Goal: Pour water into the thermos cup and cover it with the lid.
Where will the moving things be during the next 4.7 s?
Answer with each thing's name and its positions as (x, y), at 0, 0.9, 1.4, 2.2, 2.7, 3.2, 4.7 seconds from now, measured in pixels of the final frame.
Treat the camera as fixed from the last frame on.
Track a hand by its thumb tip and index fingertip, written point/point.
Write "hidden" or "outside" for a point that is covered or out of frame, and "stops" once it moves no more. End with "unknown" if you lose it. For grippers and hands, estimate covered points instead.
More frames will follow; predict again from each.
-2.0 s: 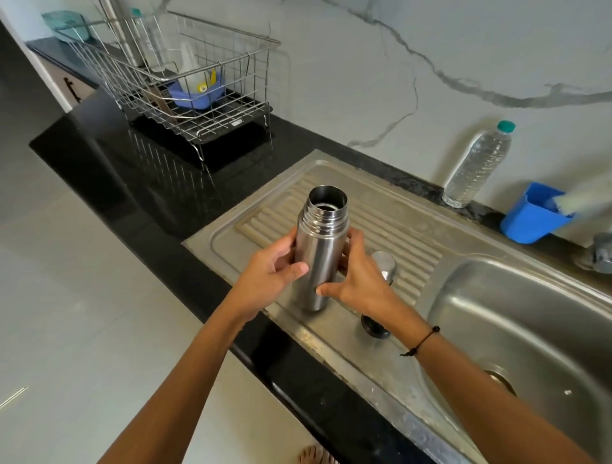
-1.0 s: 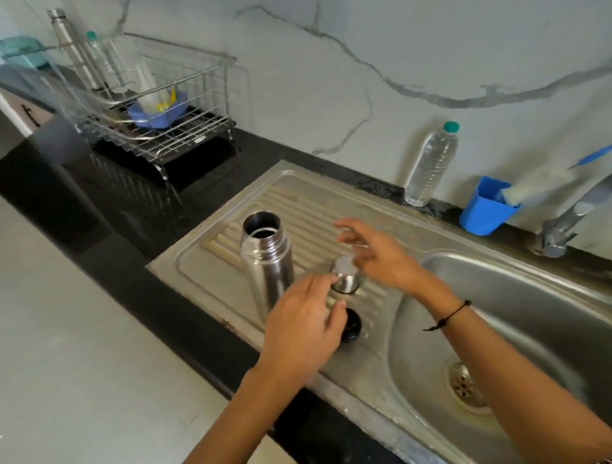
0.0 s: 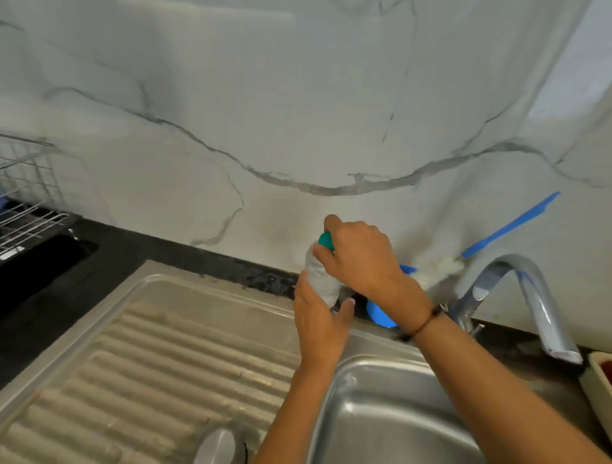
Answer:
clear plastic water bottle: (323, 276) outside outside outside outside outside outside
teal bottle cap: (326, 240) hidden hidden hidden outside outside outside
left hand: (355, 297)/(316, 266) outside outside outside outside outside outside

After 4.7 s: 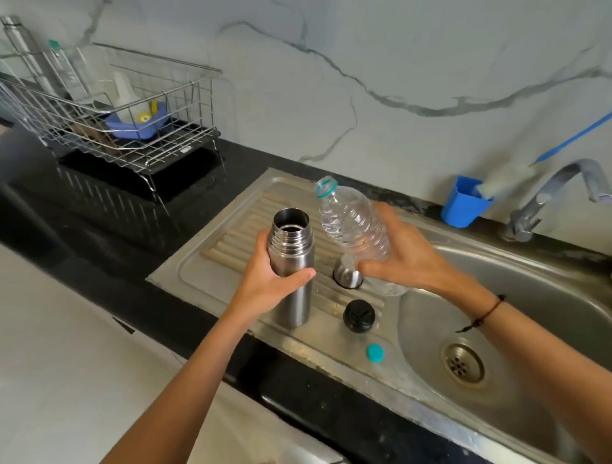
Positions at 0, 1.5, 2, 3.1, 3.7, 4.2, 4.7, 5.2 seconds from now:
clear plastic water bottle: (359, 232) (360, 219) (361, 218) (361, 215) (358, 231) (362, 288) (344, 333) (347, 342)
left hand: (313, 274)/(289, 230) (314, 277)/(288, 230) (313, 276)/(288, 232) (313, 275)/(288, 231) (313, 274)/(284, 227) (303, 324)/(268, 279) (360, 357)/(336, 309) (360, 366)/(338, 319)
right hand: (351, 262)/(357, 210) (382, 244)/(366, 186) (384, 242)/(366, 184) (389, 238)/(367, 181) (365, 262)/(361, 198) (343, 318)/(361, 257) (338, 376)/(339, 308) (371, 347)/(374, 332)

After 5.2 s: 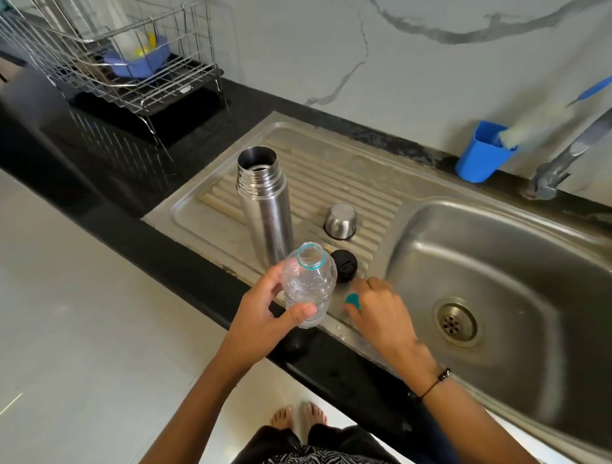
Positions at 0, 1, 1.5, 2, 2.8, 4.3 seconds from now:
clear plastic water bottle: (309, 285) (305, 292) (302, 290) (302, 292) (386, 196) (420, 108)
teal bottle cap: (353, 300) (305, 257) (301, 248) (306, 251) (418, 131) (438, 64)
left hand: (316, 308)/(305, 264) (314, 304)/(309, 256) (315, 302)/(311, 263) (313, 301)/(312, 264) (408, 198)/(386, 170) (430, 95)/(418, 86)
right hand: (349, 296)/(355, 282) (322, 257)/(308, 256) (276, 254)/(313, 241) (311, 263)/(308, 243) (373, 232)/(399, 178) (421, 122)/(439, 94)

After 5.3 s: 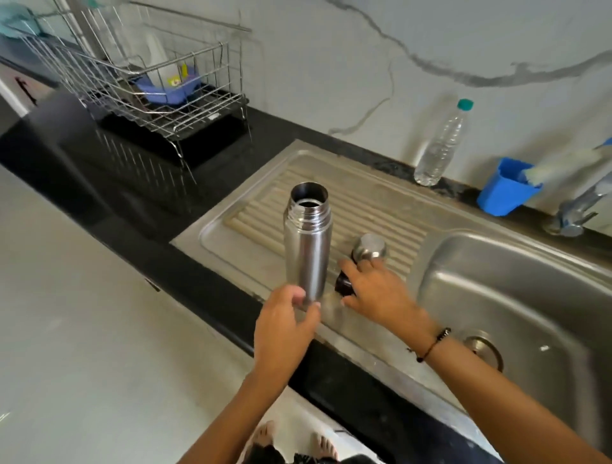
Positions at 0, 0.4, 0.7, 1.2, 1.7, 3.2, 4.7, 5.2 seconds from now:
stainless steel thermos body: (308, 245) (305, 239) (303, 247) (305, 250) (306, 254) (303, 251) (305, 262) (301, 260)
black thermos stopper: (345, 283) (363, 189) (304, 170) (308, 196) (299, 193) (307, 203) (302, 195) (303, 208)
left hand: (317, 303)/(309, 292) (326, 245)/(282, 177) (326, 237)/(310, 190) (325, 235)/(312, 198) (325, 239)/(314, 207) (324, 236)/(313, 192) (331, 245)/(316, 212) (329, 247)/(310, 207)
right hand: (344, 295)/(343, 260) (348, 198)/(378, 171) (297, 189)/(296, 136) (305, 213)/(292, 174) (268, 210)/(321, 184) (313, 216)/(277, 198) (279, 197)/(305, 198) (274, 199)/(292, 202)

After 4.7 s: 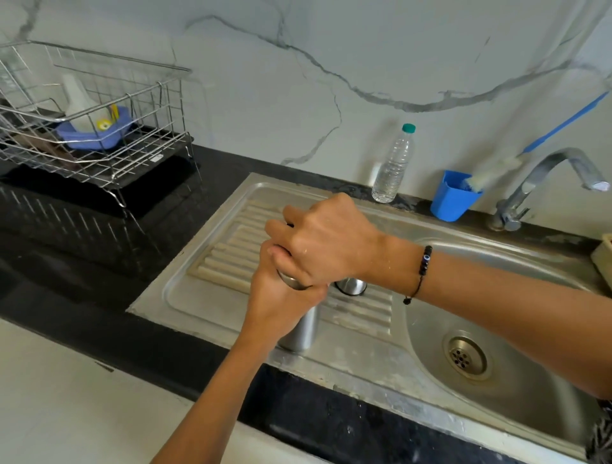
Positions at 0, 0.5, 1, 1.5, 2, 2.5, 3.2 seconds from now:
black thermos stopper: (293, 234) (297, 248) (301, 241) (305, 242) (304, 245) hidden hidden
steel thermos cup lid: (351, 284) (351, 284) (351, 284) (346, 278) (331, 198) (306, 257) (306, 251)
left hand: (326, 281)/(305, 249) (326, 284)/(302, 245) (332, 286)/(307, 245) (329, 286)/(303, 241) (326, 289)/(306, 246) (328, 285)/(302, 235) (329, 286)/(303, 243)
right hand: (271, 241)/(295, 238) (269, 246)/(282, 243) (296, 238)/(278, 222) (348, 290)/(339, 264) (348, 221)/(293, 178) (311, 260)/(294, 242) (277, 243)/(291, 202)

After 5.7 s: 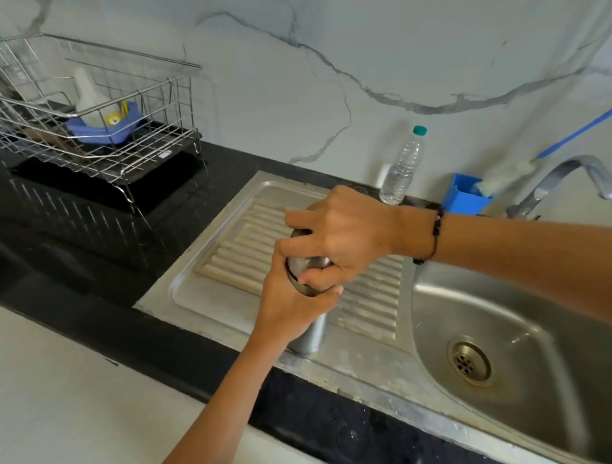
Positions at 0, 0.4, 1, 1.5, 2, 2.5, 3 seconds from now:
stainless steel thermos body: (308, 308) (308, 308) (311, 305) (360, 186) stops
steel thermos cup lid: hidden (308, 258) (325, 251) (373, 133) (370, 138) stops
left hand: (337, 290)/(315, 246) (341, 293)/(317, 243) (308, 316)/(310, 276) (359, 192)/(358, 168) (358, 184)/(357, 166) stops

